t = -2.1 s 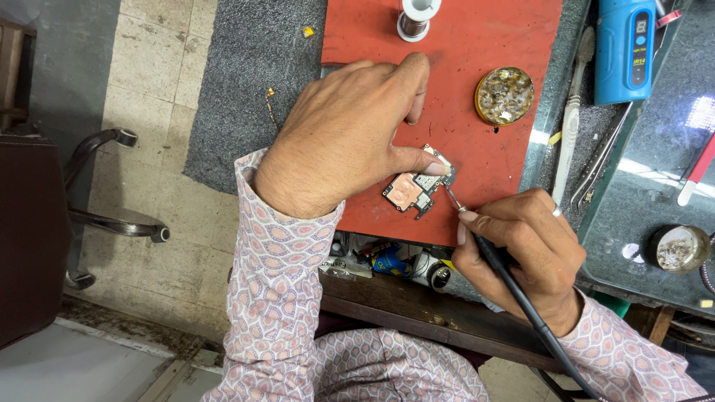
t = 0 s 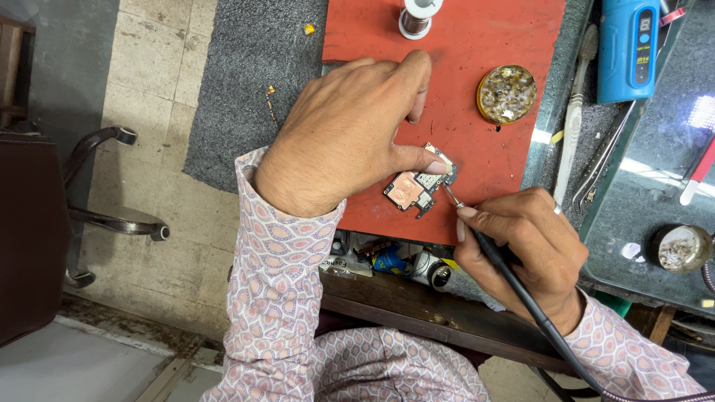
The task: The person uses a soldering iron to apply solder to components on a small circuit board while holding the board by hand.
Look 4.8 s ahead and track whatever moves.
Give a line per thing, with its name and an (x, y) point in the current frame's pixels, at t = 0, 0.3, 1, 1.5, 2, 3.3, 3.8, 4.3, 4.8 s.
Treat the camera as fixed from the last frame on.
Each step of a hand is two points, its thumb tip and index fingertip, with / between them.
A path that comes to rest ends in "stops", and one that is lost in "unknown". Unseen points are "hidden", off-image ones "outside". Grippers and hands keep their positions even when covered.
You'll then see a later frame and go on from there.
black soldering iron: (503, 270) (503, 270) (503, 271) (505, 271) (505, 270) (506, 270) (506, 271) (507, 272) (557, 228)
right hand: (462, 223)/(471, 214) (462, 223)/(471, 214) (462, 223)/(471, 215) (463, 225)/(471, 215) (464, 224)/(473, 214) (462, 224)/(473, 217) (462, 225)/(472, 217) (462, 225)/(474, 219) (512, 182)/(532, 175)

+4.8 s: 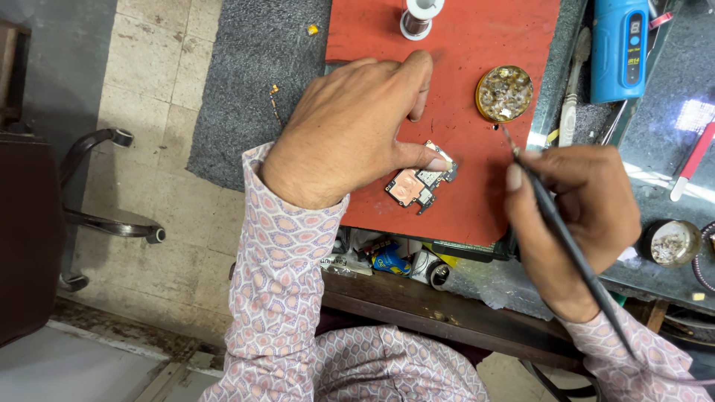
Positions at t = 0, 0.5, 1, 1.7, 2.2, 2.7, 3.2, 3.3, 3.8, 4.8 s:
black soldering iron: (555, 220) (558, 205) (530, 243) (504, 259) stops
right hand: (512, 177)/(530, 169) (510, 161)/(526, 140) (494, 204)/(509, 187) (462, 216)/(471, 211) (464, 217)/(471, 210) (466, 219)/(472, 212) stops

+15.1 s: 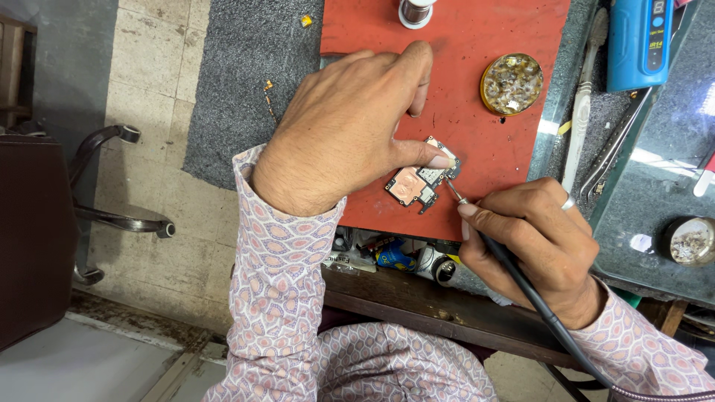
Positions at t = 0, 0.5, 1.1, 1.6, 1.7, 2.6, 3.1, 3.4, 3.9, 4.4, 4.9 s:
black soldering iron: (508, 264) (508, 264) (514, 267) (515, 266) (529, 261) (567, 212) (509, 265) stops
right hand: (466, 218)/(473, 215) (466, 217)/(472, 215) (474, 217)/(476, 214) (481, 220)/(489, 218) (496, 211)/(512, 207) (524, 166)/(540, 143) (473, 221)/(482, 216) (471, 217)/(478, 215) stops

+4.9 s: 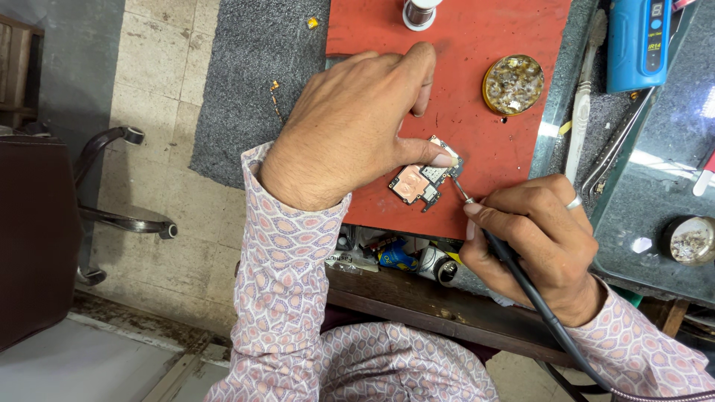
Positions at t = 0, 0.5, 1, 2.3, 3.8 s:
black soldering iron: (511, 262) (511, 263) (508, 261) (510, 261) (546, 254)
right hand: (476, 217)/(479, 215) (474, 217)/(476, 215) (469, 215)/(475, 215) (471, 216)/(472, 212) (513, 205)/(529, 198)

